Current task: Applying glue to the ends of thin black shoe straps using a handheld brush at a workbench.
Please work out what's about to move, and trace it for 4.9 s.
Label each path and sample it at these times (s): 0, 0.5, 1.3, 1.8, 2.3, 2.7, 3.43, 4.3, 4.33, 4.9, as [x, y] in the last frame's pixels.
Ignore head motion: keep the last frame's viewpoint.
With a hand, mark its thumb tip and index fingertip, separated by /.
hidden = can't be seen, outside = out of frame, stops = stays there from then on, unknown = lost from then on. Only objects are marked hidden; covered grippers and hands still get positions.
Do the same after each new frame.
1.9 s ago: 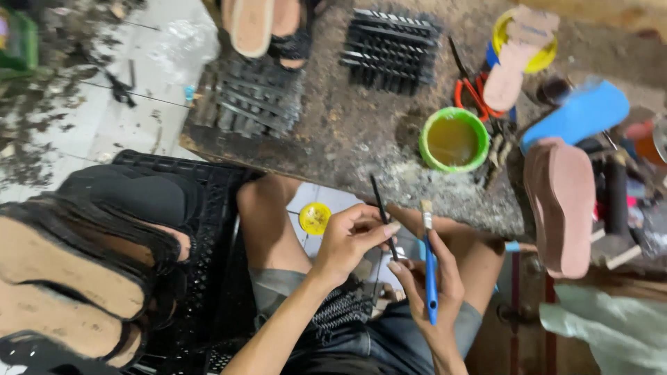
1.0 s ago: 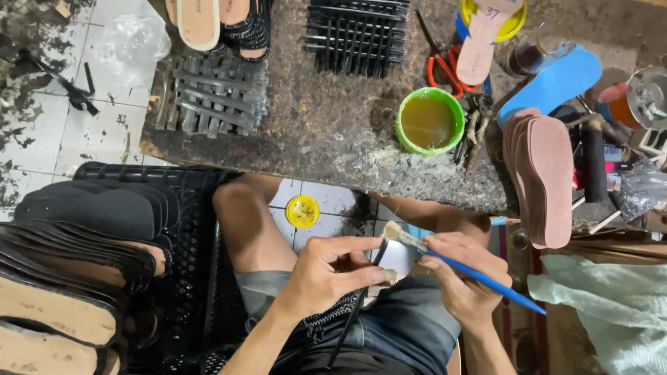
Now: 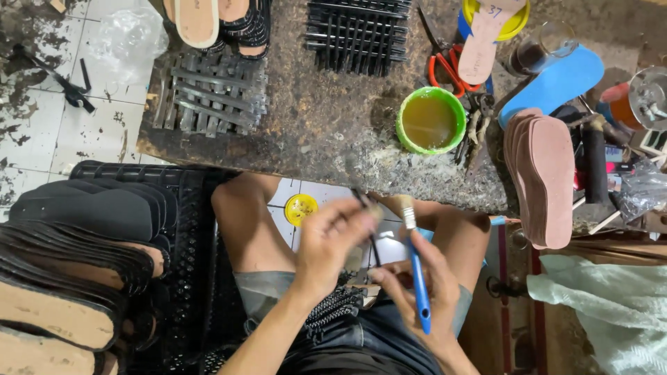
blue-handled glue brush: [416, 265] [435, 293] [440, 263] [441, 250] [440, 246] [454, 235] [468, 160] stops
thin black strap: [371, 231] [335, 175] [322, 127] [358, 23] [359, 17] [361, 11] hidden hidden hidden hidden
bundle of thin black straps: hidden hidden hidden hidden hidden hidden hidden [290, 342] [291, 339] [264, 318]
left hand: [373, 219]/[377, 212] [362, 209]/[358, 204] [345, 146]/[345, 147] [372, 21]/[371, 30] [371, 19]/[375, 21] [372, 88]/[376, 110] [286, 288]/[299, 287] outside/[290, 330] outside/[288, 326] [285, 323]/[272, 295]
right hand: [376, 279]/[416, 233] [398, 276]/[405, 267] [408, 245]/[410, 242] [409, 235]/[412, 229] [410, 235]/[412, 228] [432, 225]/[431, 220] [446, 194]/[415, 202] [302, 331]/[313, 325] [304, 323]/[312, 320] [338, 273]/[323, 250]

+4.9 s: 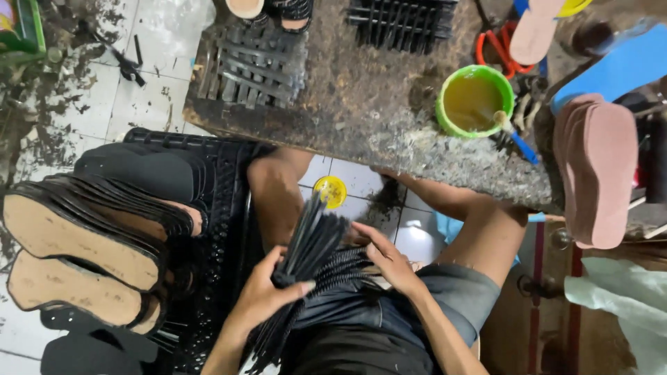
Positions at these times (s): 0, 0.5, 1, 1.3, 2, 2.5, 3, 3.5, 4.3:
bundle of thin black straps: [292, 279] [300, 282] [306, 276] [315, 276] [321, 269] [318, 264] [319, 263] [328, 259] [325, 264]
left hand: [312, 286]/[300, 260] [316, 296]/[295, 267] [301, 281]/[302, 270] [311, 291]/[306, 270] [328, 297]/[298, 299] [320, 283]/[308, 259] [314, 276]/[306, 261] [324, 293]/[302, 286] [326, 305]/[300, 293]
right hand: [366, 245]/[352, 223] [340, 262]/[337, 256] [318, 259]/[336, 223] [308, 269]/[314, 255] [309, 255]/[312, 255] [310, 267]/[322, 246] [308, 267]/[320, 239] [313, 247]/[326, 244] [315, 243]/[320, 236]

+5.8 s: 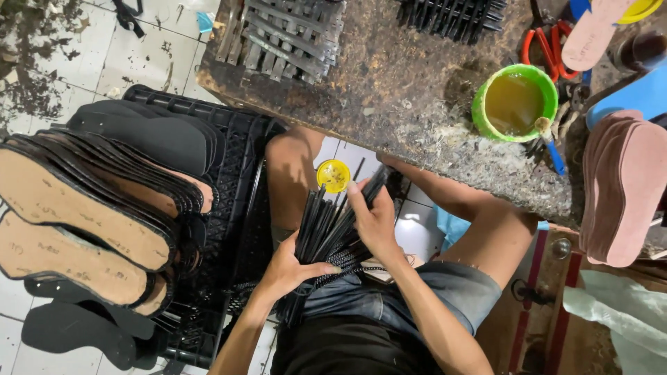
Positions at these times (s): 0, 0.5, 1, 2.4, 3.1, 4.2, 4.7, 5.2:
bundle of thin black straps: [318, 245] [310, 248] [303, 251] [303, 253] [390, 100] [391, 99] [395, 105] [436, 101]
left hand: [337, 272]/[326, 239] [334, 270]/[317, 253] [331, 259]/[321, 244] [333, 263]/[313, 256] [324, 263]/[320, 268] [370, 99]/[368, 97] [379, 100]/[382, 98] [398, 128]/[387, 127]
right hand: [354, 182]/[355, 191] [372, 138]/[376, 176] [365, 62]/[401, 30] [383, 83]/[388, 74] [295, 247]/[294, 238] [371, 99]/[405, 79] [376, 104]/[404, 82] [400, 128]/[420, 117]

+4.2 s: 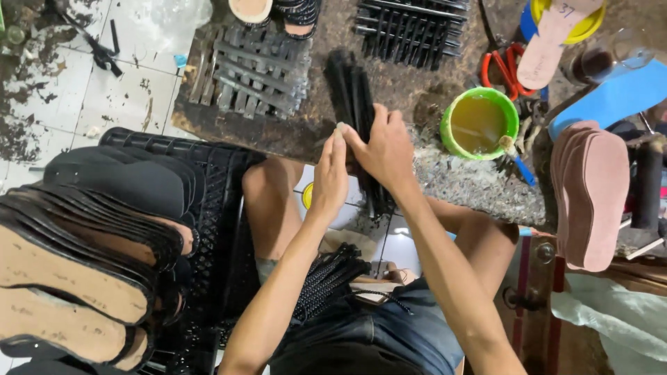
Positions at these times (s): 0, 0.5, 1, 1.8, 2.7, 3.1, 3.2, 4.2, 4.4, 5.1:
bundle of thin black straps: [362, 130] [367, 136] [405, 133] [422, 132] [404, 122] [373, 100] [378, 104] [374, 138] [374, 141] [385, 145]
left hand: [340, 135]/[340, 130] [350, 135]/[354, 129] [368, 162]/[358, 162] [443, 129]/[432, 102] [421, 133]/[410, 128] [411, 122]/[400, 120] [414, 124]/[401, 122] [367, 133]/[341, 123] [361, 139]/[339, 128] [385, 182]/[388, 177]
right hand: [343, 131]/[375, 109] [347, 137]/[374, 112] [372, 159]/[390, 148] [366, 139]/[389, 132] [363, 145]/[369, 135] [359, 162]/[371, 154] [356, 173]/[372, 167] [334, 192]/[336, 186] [367, 197]/[366, 199] [385, 209]/[382, 211]

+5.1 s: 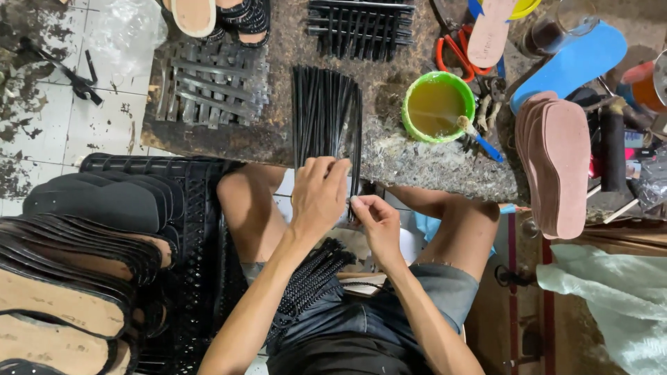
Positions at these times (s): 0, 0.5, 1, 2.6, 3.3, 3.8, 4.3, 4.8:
thin black strap: [356, 151] [375, 163] [388, 193] [361, 219] [347, 215] [351, 222] [355, 226] [334, 227]
thin black strap: hidden [343, 155] [316, 152] [334, 148] stops
left hand: [345, 173]/[349, 168] [335, 173]/[333, 175] [315, 155]/[308, 161] [363, 213]/[367, 204] [353, 196]/[342, 197] [365, 209]/[355, 200] [367, 201]/[361, 195] [345, 205]/[338, 194]
right hand: [351, 199]/[349, 202] [392, 224]/[389, 229] [424, 270]/[423, 285] [384, 301]/[377, 311] [382, 302]/[369, 299] [417, 319]/[401, 311] outside [472, 209]/[455, 215]

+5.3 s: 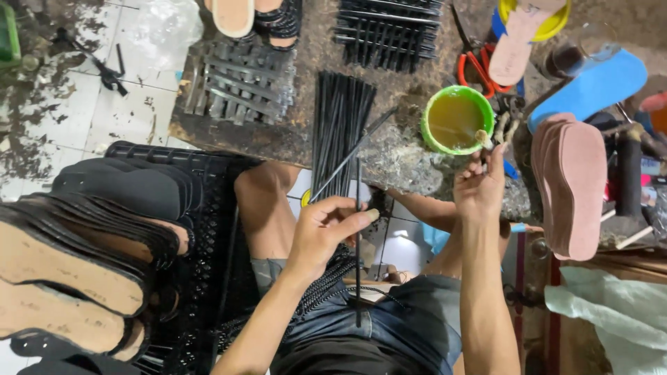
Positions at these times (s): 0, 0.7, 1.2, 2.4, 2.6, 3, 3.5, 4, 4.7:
blue-handled glue brush: [497, 155] [515, 183] [503, 142] [525, 276] [519, 276] [511, 262] [461, 265] [491, 294] [545, 319]
thin black strap: [359, 242] [363, 245] [373, 257] [379, 297] [377, 298] [371, 294] [414, 180] [377, 137] [412, 114]
left hand: [371, 218]/[368, 209] [375, 220]/[374, 211] [387, 233]/[385, 220] [397, 283]/[405, 246] [397, 283]/[404, 249] [393, 273]/[403, 239] [415, 230]/[420, 217] [400, 198]/[397, 177] [436, 195]/[434, 165]
right hand: [504, 146]/[484, 154] [523, 171]/[501, 171] [471, 133]/[481, 131] [466, 263]/[476, 251] [461, 262]/[470, 252] [467, 248]/[476, 239] [408, 278]/[450, 239] [445, 279]/[453, 267] [471, 284]/[477, 271]

